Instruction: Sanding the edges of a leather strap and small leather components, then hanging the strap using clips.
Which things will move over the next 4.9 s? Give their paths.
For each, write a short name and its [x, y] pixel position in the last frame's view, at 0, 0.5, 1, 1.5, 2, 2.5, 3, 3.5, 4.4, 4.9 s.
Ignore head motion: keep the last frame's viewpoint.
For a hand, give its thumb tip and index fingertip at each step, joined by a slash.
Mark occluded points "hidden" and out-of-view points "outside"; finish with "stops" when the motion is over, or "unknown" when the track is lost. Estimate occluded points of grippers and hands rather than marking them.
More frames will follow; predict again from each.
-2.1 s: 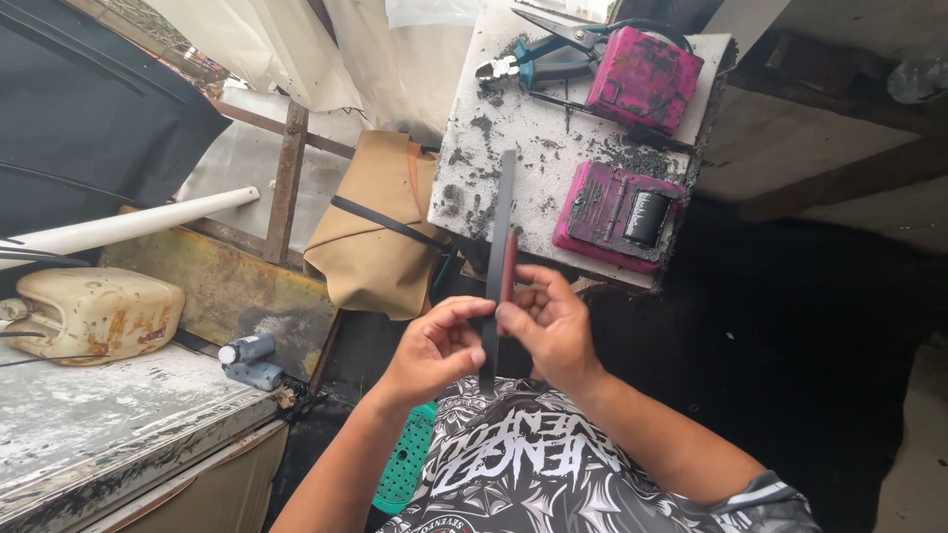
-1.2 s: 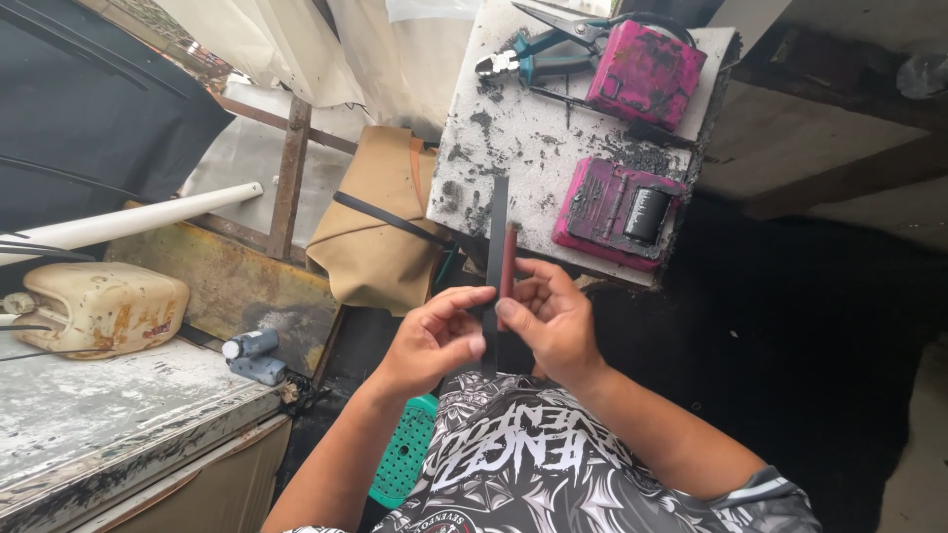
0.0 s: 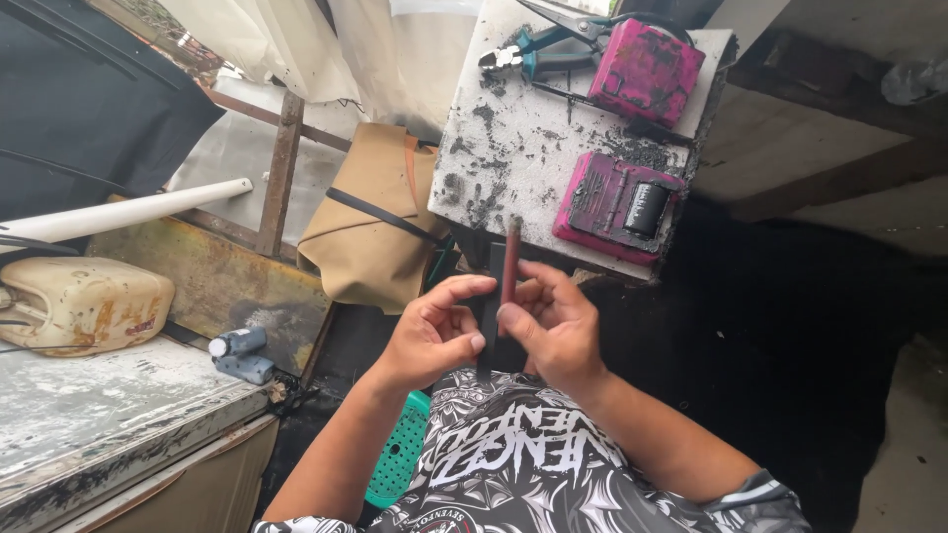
long black leather strap: [487, 329] [460, 323] [410, 298] [410, 267] [438, 245] [374, 223] [600, 405] [581, 285] [539, 234] [514, 197]
reddish-brown sanding block: [510, 269] [476, 294] [528, 103] [524, 125] stops
left hand: [485, 340]/[489, 282] [451, 334]/[462, 281] [401, 300]/[428, 249] [410, 270]/[450, 228] [410, 282]/[427, 283] [227, 92]/[220, 91] [601, 437]/[617, 401] [433, 258]/[441, 245] [356, 172]/[367, 159] [349, 137]/[359, 121]
right hand: [501, 312]/[517, 262] [462, 335]/[481, 284] [534, 142]/[541, 133] [439, 210]/[433, 182] [507, 208]/[540, 153] [566, 398]/[591, 429] [610, 427]/[626, 436] [806, 356]/[787, 327] [814, 348]/[800, 311] [794, 318]/[784, 271]

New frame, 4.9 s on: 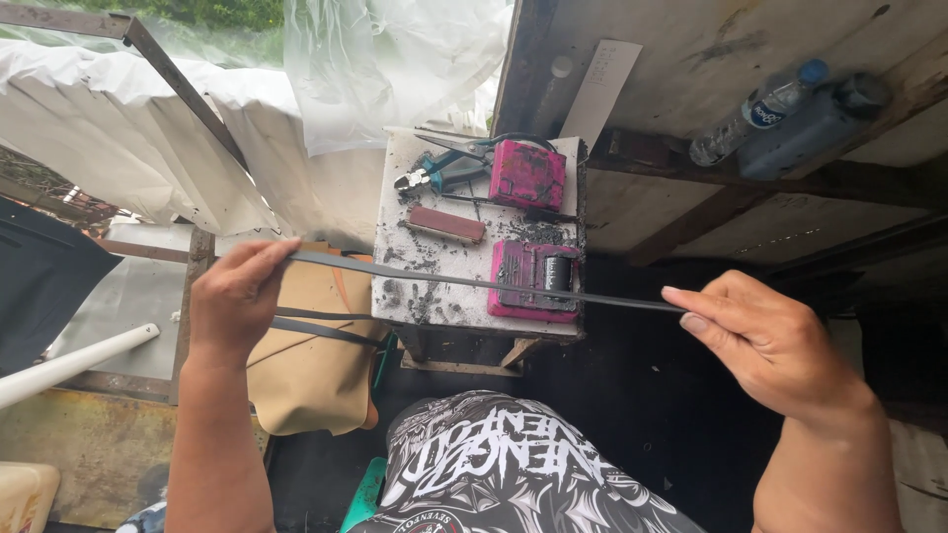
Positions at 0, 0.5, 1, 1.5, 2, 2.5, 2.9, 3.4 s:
long black leather strap: [452, 280] [395, 245] [390, 252] [386, 256] [396, 258] [410, 259] [416, 263] [427, 269]
left hand: [286, 256]/[294, 241] [510, 271]/[508, 218] [514, 258]/[517, 253] [498, 262]/[502, 261] [509, 272]/[516, 270] [537, 272]/[540, 272] stops
right hand: [691, 327]/[671, 293] [564, 261]/[548, 236] [575, 262]/[565, 261] [564, 276]/[554, 279] [580, 276]/[572, 283] [605, 276]/[599, 286] [640, 277]/[633, 286] [703, 290]/[698, 297]

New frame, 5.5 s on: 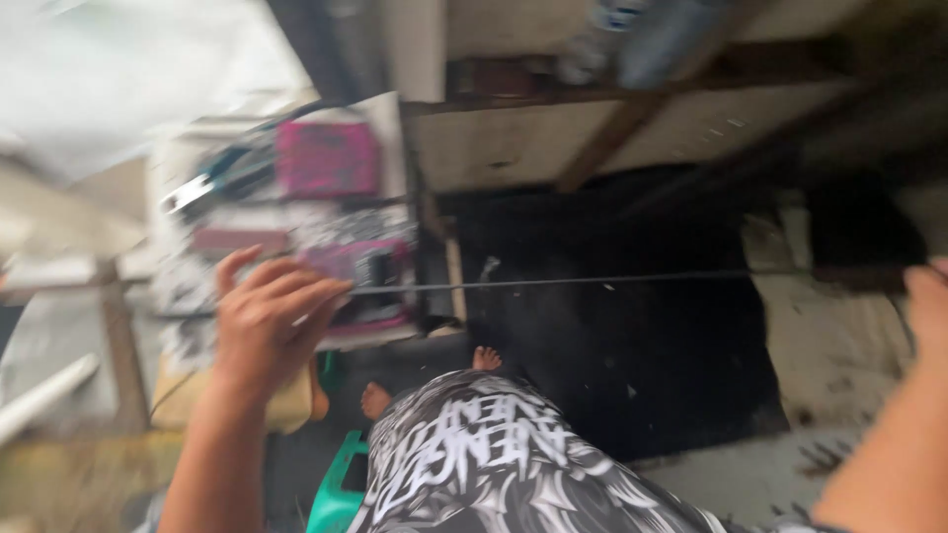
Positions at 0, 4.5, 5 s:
long black leather strap: [555, 281] [652, 390] [649, 410]
left hand: [342, 293]/[347, 290] [617, 253]/[623, 255] [617, 239]/[625, 241]

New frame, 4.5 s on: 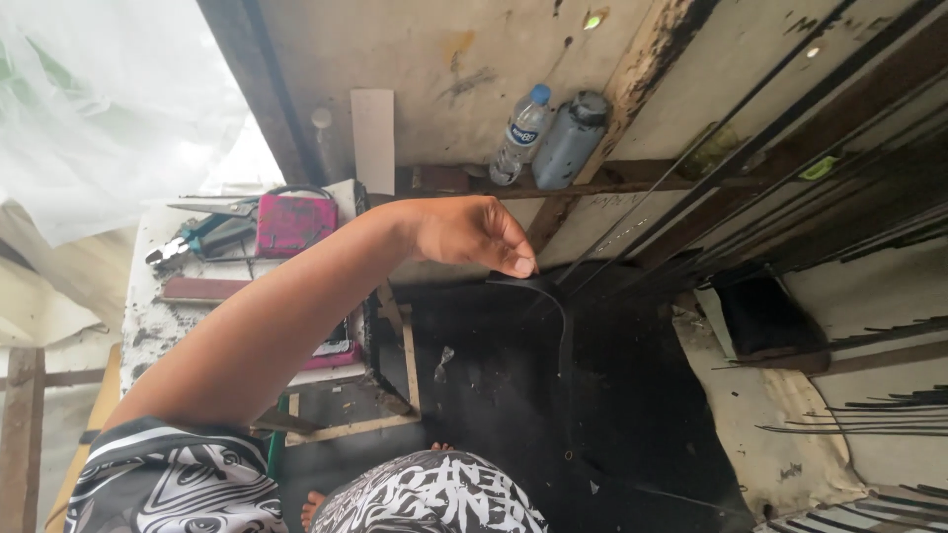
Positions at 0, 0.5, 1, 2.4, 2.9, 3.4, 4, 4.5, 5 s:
long black leather strap: [567, 378] [563, 386] [482, 352] [575, 271] [536, 258] [448, 274] [365, 304] [295, 317] [267, 329]
left hand: [530, 270]/[536, 275] [524, 251]/[533, 259] [557, 214]/[540, 202] [640, 128]/[634, 109] [489, 95]/[501, 83] unknown

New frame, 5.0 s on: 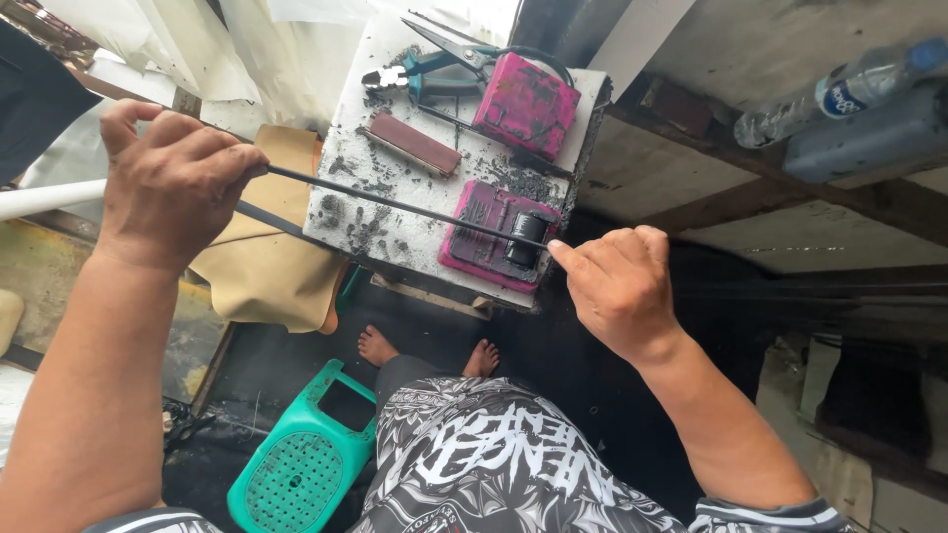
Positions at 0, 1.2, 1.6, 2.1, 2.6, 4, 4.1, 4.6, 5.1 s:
long black leather strap: [452, 221] [703, 331] [817, 393] [935, 514] [932, 493] outside outside outside outside
left hand: [255, 137]/[252, 174] [498, 233]/[504, 240] [605, 289]/[601, 293] [684, 366]/[675, 366] [651, 374]/[638, 382] [630, 412]/[617, 419] [677, 434]/[662, 438] outside outside
right hand: [578, 245]/[555, 248] [805, 366]/[780, 370] [882, 443]/[874, 429] outside outside outside outside outside outside

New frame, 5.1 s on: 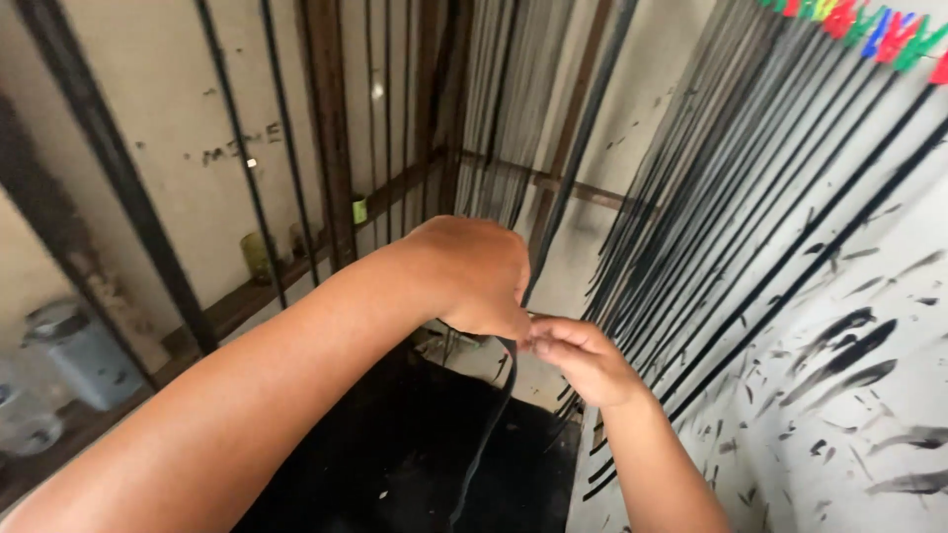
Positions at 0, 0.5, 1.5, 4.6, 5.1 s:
long black leather strap: [502, 400] [543, 380] [702, 419] [813, 333] [800, 332]
left hand: [527, 328]/[486, 327] [572, 305]/[540, 293] outside unknown
right hand: [532, 352]/[515, 339] [554, 330]/[546, 317] [778, 325]/[792, 304] [864, 289]/[875, 267] [809, 335]/[815, 317]

